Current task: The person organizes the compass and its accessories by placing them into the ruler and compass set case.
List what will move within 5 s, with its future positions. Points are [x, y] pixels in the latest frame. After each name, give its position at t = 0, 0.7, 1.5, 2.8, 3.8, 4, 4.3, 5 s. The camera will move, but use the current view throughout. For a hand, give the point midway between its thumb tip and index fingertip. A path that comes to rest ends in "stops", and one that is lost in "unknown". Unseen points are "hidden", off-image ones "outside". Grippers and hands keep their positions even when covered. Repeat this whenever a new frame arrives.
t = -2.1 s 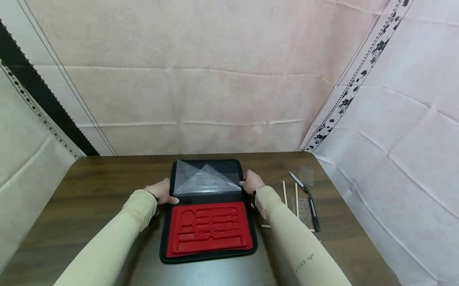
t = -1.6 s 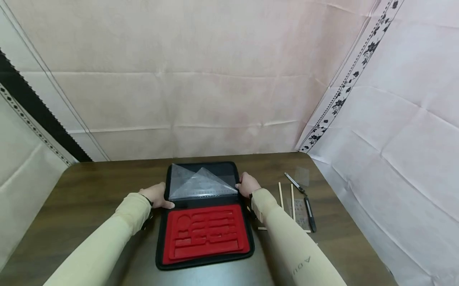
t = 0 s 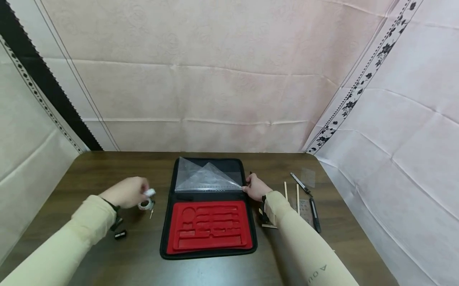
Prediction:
white eraser: [149, 193] [188, 231] stops
small tape roll: [145, 204] [145, 204] [145, 204] [146, 203] [172, 207] [184, 211] [189, 212] [190, 211]
left hand: [153, 200] [184, 234] [186, 231] [146, 203] [173, 208] [185, 212] [191, 216] [191, 214]

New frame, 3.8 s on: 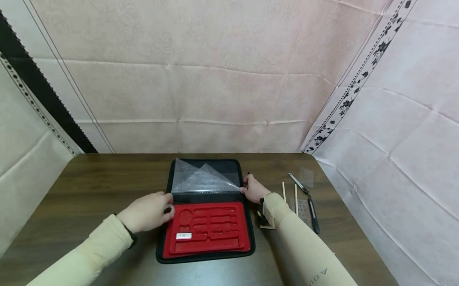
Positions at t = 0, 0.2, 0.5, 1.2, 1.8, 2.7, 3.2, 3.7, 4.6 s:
small tape roll: [169, 210] [180, 214] [186, 214] stops
left hand: [170, 210] [181, 214] [188, 218] [188, 217] [187, 219] [187, 217] [187, 220] [190, 217] [187, 215]

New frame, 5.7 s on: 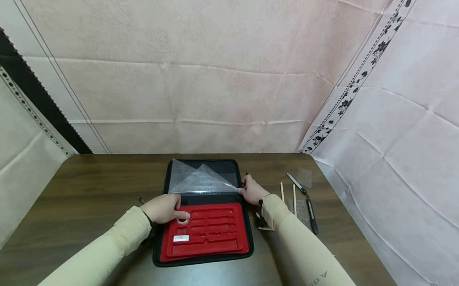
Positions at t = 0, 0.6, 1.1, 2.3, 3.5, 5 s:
black pencil sharpener: [110, 242] [110, 242] [110, 242] hidden [181, 230] [182, 230]
left hand: [181, 215] [179, 215] [148, 206] [116, 237] [183, 231] [180, 231]

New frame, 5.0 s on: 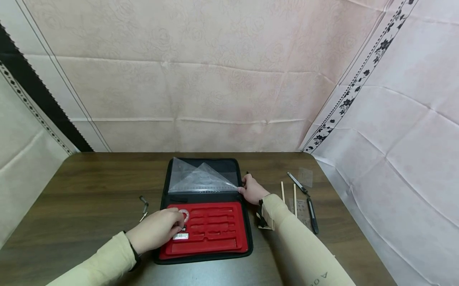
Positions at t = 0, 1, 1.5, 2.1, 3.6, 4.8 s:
black and silver compass attachment: [146, 208] hidden hidden hidden hidden [199, 234]
left hand: [180, 230] [145, 210] [143, 209] [168, 208] [198, 231] [190, 231]

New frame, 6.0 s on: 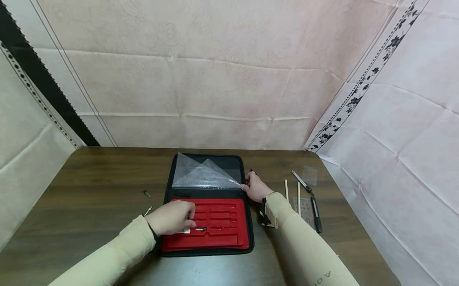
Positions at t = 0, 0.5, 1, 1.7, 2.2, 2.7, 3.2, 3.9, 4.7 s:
small dark lead tube: [147, 194] hidden hidden hidden hidden [215, 229] [215, 229] [218, 227] hidden
left hand: [191, 222] [151, 197] [145, 196] [190, 211] [217, 230] [212, 229] stops

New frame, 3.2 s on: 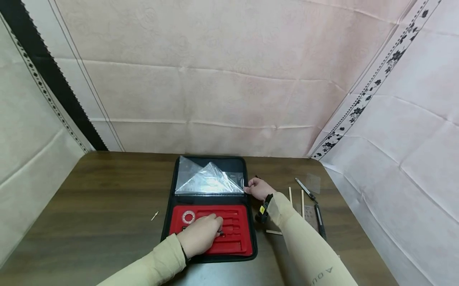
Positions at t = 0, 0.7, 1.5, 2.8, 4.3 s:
left hand: [219, 235] [218, 233] [220, 232] [214, 227] [159, 205]

